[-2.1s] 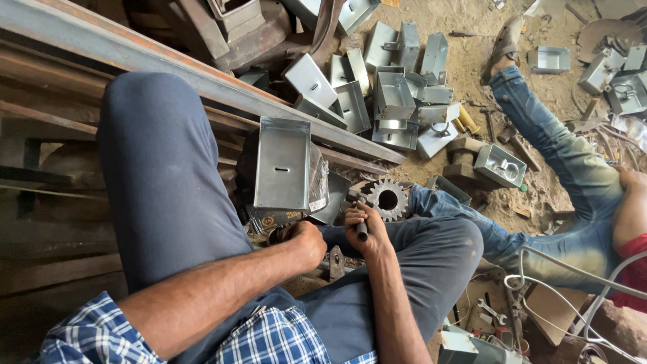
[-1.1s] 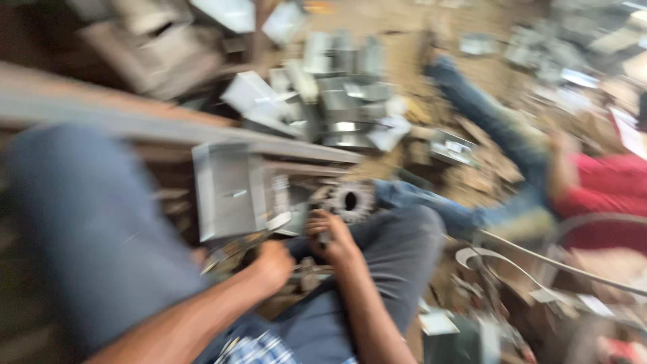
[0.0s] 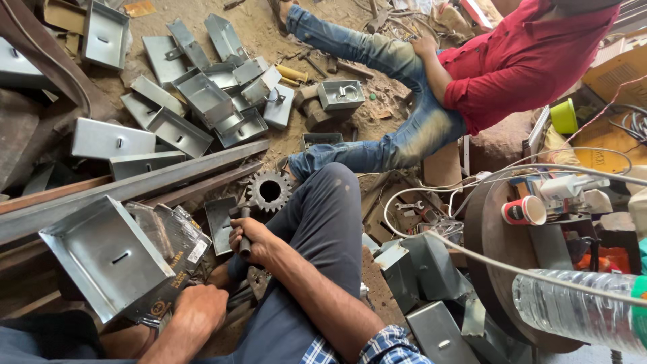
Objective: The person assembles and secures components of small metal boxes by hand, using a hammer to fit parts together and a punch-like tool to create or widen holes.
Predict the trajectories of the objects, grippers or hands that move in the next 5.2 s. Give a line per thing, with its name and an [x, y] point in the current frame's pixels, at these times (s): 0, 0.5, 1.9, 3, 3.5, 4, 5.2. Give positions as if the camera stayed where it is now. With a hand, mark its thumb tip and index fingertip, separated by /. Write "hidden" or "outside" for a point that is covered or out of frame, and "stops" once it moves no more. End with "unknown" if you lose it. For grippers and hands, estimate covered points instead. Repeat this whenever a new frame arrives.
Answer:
steel hammer: [245, 229] [244, 229] [236, 242] stops
right hand: [231, 221]/[238, 226] [229, 222]/[238, 228] [224, 233]/[230, 237] stops

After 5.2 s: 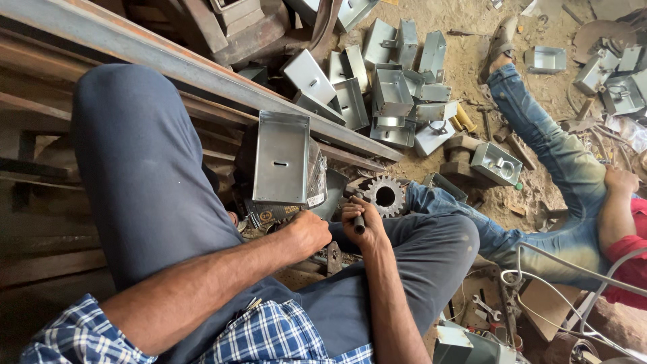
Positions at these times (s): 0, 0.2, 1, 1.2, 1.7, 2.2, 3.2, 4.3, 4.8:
steel hammer: [357, 209] [357, 209] [357, 209] [357, 209] [356, 210] [357, 210] hidden [360, 199] [368, 169]
steel punch: hidden hidden hidden hidden hidden hidden [306, 110] [287, 144] [298, 148]
left hand: [308, 246]/[308, 243] [309, 246]/[308, 243] [303, 249]/[304, 245] [305, 248]/[305, 244] [313, 238]/[312, 238] [318, 233]/[315, 235] [318, 118]/[309, 117] [296, 151]/[291, 138] [305, 146]/[296, 134]

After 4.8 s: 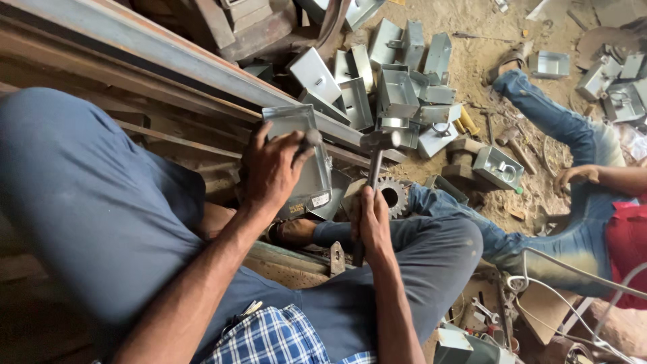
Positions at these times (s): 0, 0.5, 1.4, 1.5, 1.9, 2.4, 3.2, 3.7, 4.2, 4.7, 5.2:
steel hammer: [374, 172] [400, 143] [370, 123] [431, 115] [395, 104] [473, 103] [330, 146] [370, 181] [351, 180] stops
steel punch: [305, 148] [299, 145] [292, 142] [294, 139] [296, 140] [292, 139] [289, 140] [285, 133] stops
open slotted metal box: [298, 155] [294, 148] [292, 148] [292, 146] [294, 148] [291, 149] [291, 146] [287, 142] [294, 146] stops
left hand: [313, 146]/[304, 135] [309, 145]/[303, 134] [304, 143]/[294, 133] [304, 143]/[296, 135] [306, 140]/[296, 133] [304, 140]/[294, 138] [302, 140]/[291, 135] [296, 135]/[280, 121] [303, 135]/[293, 118] [303, 136]/[296, 130] [302, 138]/[294, 128]
right hand: [368, 188]/[358, 201] [376, 196]/[365, 204] [369, 184]/[369, 184] [390, 185]/[379, 193] [383, 170]/[374, 180] [401, 176]/[387, 182] [337, 187]/[340, 192] [369, 190]/[358, 206] [352, 183]/[342, 199] stops

